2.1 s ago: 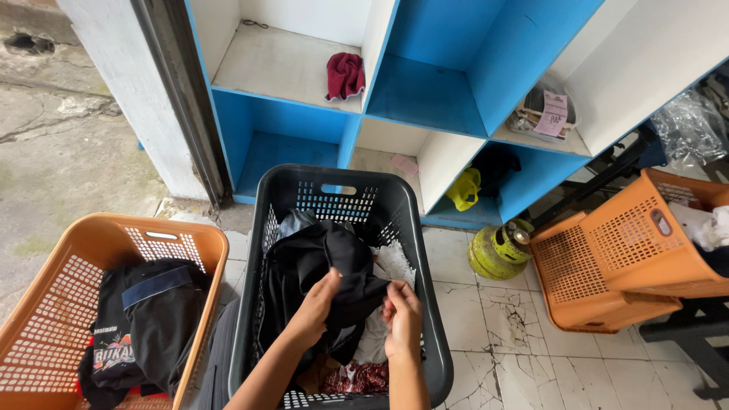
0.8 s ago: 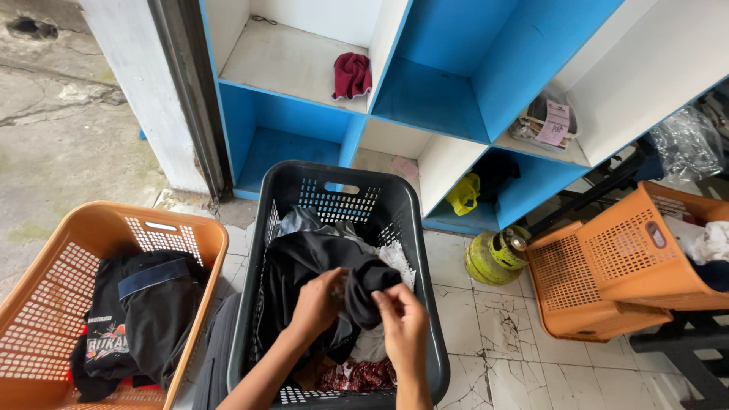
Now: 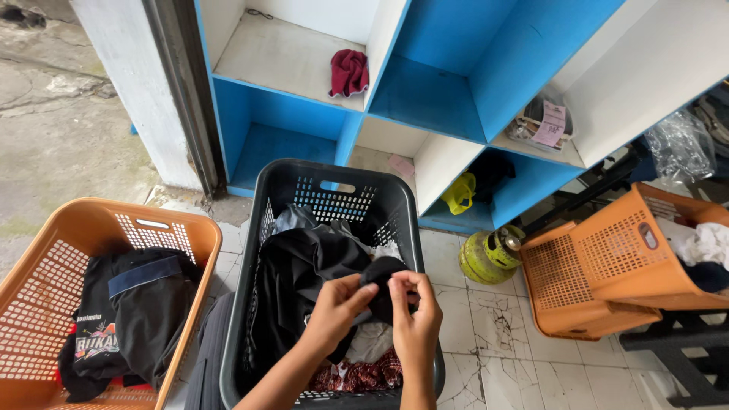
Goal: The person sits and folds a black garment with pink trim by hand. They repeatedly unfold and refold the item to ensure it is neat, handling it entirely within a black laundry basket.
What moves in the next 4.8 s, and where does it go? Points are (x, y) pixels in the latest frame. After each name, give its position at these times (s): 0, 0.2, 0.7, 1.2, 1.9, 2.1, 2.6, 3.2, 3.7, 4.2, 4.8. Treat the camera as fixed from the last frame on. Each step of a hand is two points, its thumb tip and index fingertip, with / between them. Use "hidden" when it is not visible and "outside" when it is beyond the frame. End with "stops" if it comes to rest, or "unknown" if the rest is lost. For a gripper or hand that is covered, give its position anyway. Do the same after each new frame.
black garment with pink trim: (319, 279) (318, 273) (319, 276) (325, 275) (347, 278) (336, 280) (365, 284) (333, 298) (394, 261) (345, 249) (351, 267)
left hand: (378, 284)/(386, 283) (353, 280)/(367, 278) (348, 277)/(367, 286) (348, 280)/(366, 285) (359, 308)/(356, 295) (351, 297)/(343, 291) (367, 341)/(378, 283) (347, 271)/(352, 247) (330, 315)/(332, 278) (343, 188)/(352, 190) (384, 232)/(354, 155)
right hand: (394, 279)/(396, 278) (392, 286)/(395, 286) (399, 296)/(388, 289) (389, 302)/(407, 290) (490, 301)/(480, 297) (466, 285)/(476, 268) (540, 348)/(542, 329) (332, 320)/(367, 277) (432, 260)/(441, 232) (366, 283)/(408, 212) (404, 251)/(407, 240)

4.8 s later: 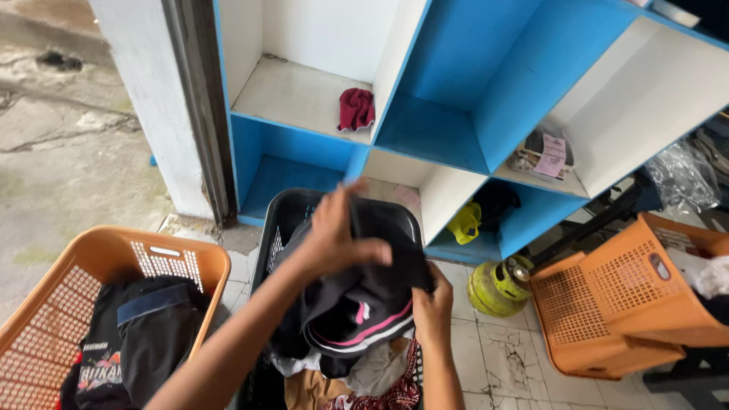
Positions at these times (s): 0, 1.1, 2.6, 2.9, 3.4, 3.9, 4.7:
black garment with pink trim: (355, 287) (394, 321) (381, 326) (330, 336) (371, 324) (356, 324) (372, 311)
left hand: (386, 252)/(359, 181) (338, 274)/(351, 271) (332, 291)/(346, 298) (332, 279)/(350, 285) (326, 321)/(324, 284) (335, 283)/(353, 284) (335, 317)/(345, 260)
right hand: (407, 272)/(409, 261) (463, 270)/(479, 270) (491, 266)/(491, 254) (344, 333)/(365, 307) (474, 280)/(466, 278) (374, 331)/(372, 322) (467, 262)/(458, 257)

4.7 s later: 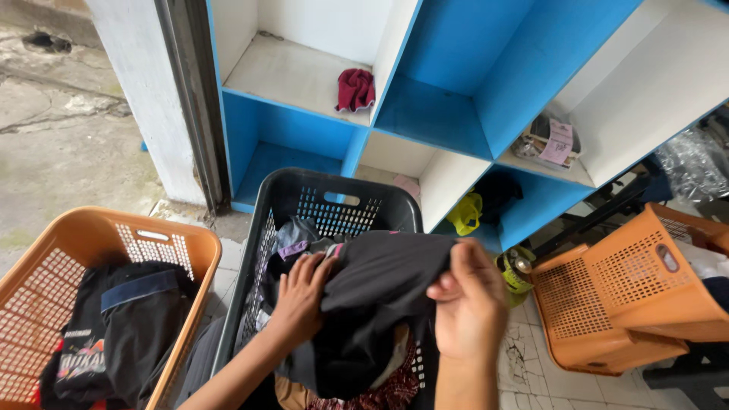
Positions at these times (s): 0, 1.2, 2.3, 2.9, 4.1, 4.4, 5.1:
black garment with pink trim: (364, 302) (335, 304) (341, 315) (335, 303) (328, 285) (326, 282) (335, 281)
left hand: (325, 309)/(337, 249) (319, 258)/(339, 270) (325, 274)/(341, 275) (339, 298)/(343, 275) (329, 292)/(331, 299) (307, 290)/(323, 291) (358, 308)/(340, 290)
right hand: (469, 250)/(459, 245) (353, 302)/(358, 299) (390, 276)/(394, 276) (357, 296)/(359, 292) (358, 289)/(373, 272) (353, 303)/(360, 293) (374, 305)/(376, 304)

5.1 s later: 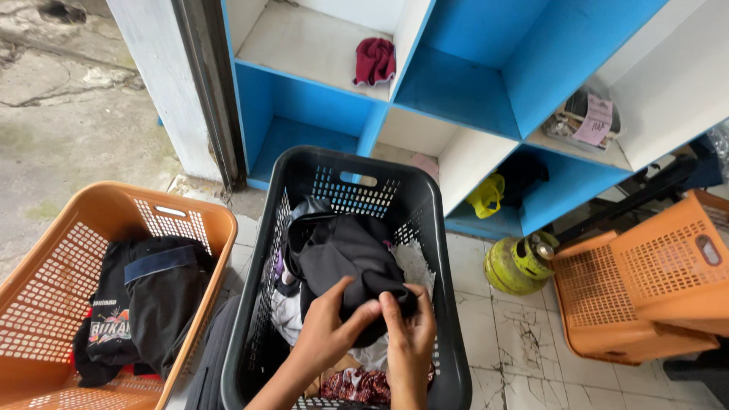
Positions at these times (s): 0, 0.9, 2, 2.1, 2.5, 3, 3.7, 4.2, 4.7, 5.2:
black garment with pink trim: (347, 268) (343, 276) (345, 269) (341, 272) (317, 274) (323, 285) (344, 279) (343, 272) (346, 263) (350, 272)
left hand: (372, 298)/(353, 277) (334, 280)/(351, 286) (336, 308)/(333, 295) (314, 300)/(309, 290) (238, 255)/(238, 260) (297, 280)/(286, 283) (347, 312)/(337, 313) (308, 278)/(320, 283) (334, 295)/(350, 295) (345, 326)/(349, 292)
right hand: (389, 295)/(391, 294) (371, 308)/(386, 286) (391, 289)/(378, 275) (387, 286)/(378, 268) (371, 263)/(363, 255) (346, 273)/(354, 260) (387, 274)/(371, 276) (395, 295)/(396, 290) (350, 318)/(354, 295) (400, 291)/(397, 286)

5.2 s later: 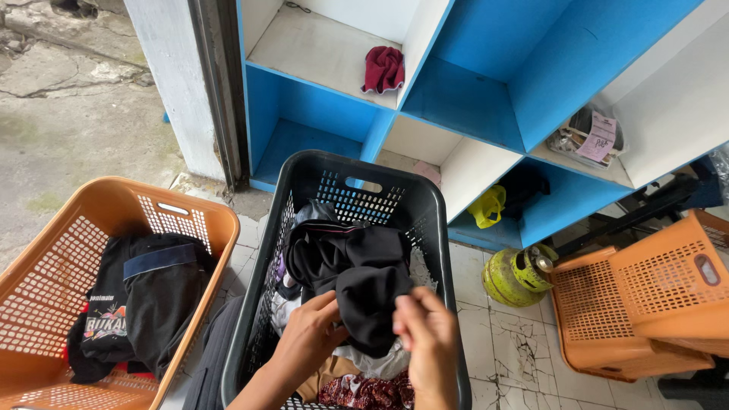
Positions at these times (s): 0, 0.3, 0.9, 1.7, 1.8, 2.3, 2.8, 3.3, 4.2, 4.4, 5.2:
black garment with pink trim: (359, 279) (374, 284) (355, 278) (348, 278) (350, 281) (365, 287) (349, 294) (359, 286) (367, 269) stops
left hand: (351, 334)/(356, 299) (350, 312)/(344, 281) (349, 287)/(361, 300) (324, 278)/(343, 283) (323, 275)/(335, 290) (346, 260)/(342, 275) (369, 243)/(373, 235) (353, 225)/(360, 244) (388, 272)/(380, 279) (368, 261)/(379, 266) (393, 338)/(404, 272)
right hand: (409, 301)/(406, 296) (485, 311)/(484, 303) (392, 305)/(400, 304) (374, 317)/(374, 309) (411, 302)/(401, 305) (426, 301)/(403, 284) (446, 240)/(435, 237) (419, 231)/(437, 227) (407, 296)/(413, 316) (427, 291)/(420, 294) (427, 314)/(422, 285)

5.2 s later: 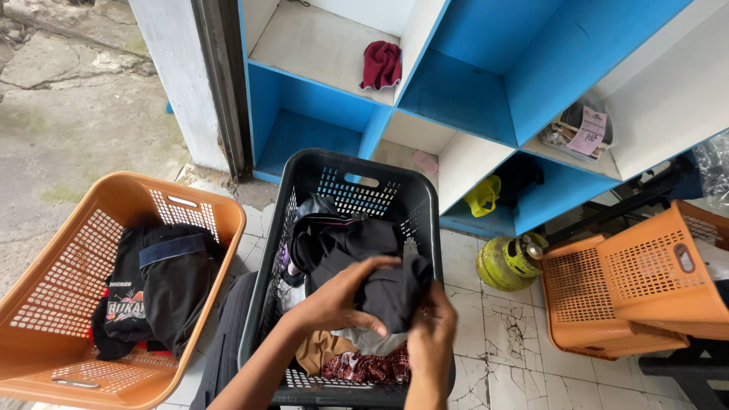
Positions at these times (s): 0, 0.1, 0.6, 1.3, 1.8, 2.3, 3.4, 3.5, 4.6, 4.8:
black garment with pink trim: (362, 268) (370, 273) (367, 271) (363, 269) (353, 266) (370, 286) (458, 321) (460, 323) (332, 297) (327, 301)
left hand: (380, 324)/(390, 268) (371, 309)/(381, 272) (406, 314)/(389, 280) (385, 290)/(385, 276) (364, 276)/(379, 261) (360, 336)/(363, 291) (314, 285)/(319, 260) (309, 272)/(314, 254) (337, 243)/(342, 198) (337, 241)/(340, 188)
right hand: (411, 303)/(407, 278) (454, 296)/(444, 285) (455, 291)/(452, 294) (438, 298)/(429, 293) (435, 290)/(440, 286) (574, 310)/(593, 295) (538, 306)/(543, 287) (551, 298)/(557, 279) (380, 296)/(400, 261) (330, 320)/(333, 271)

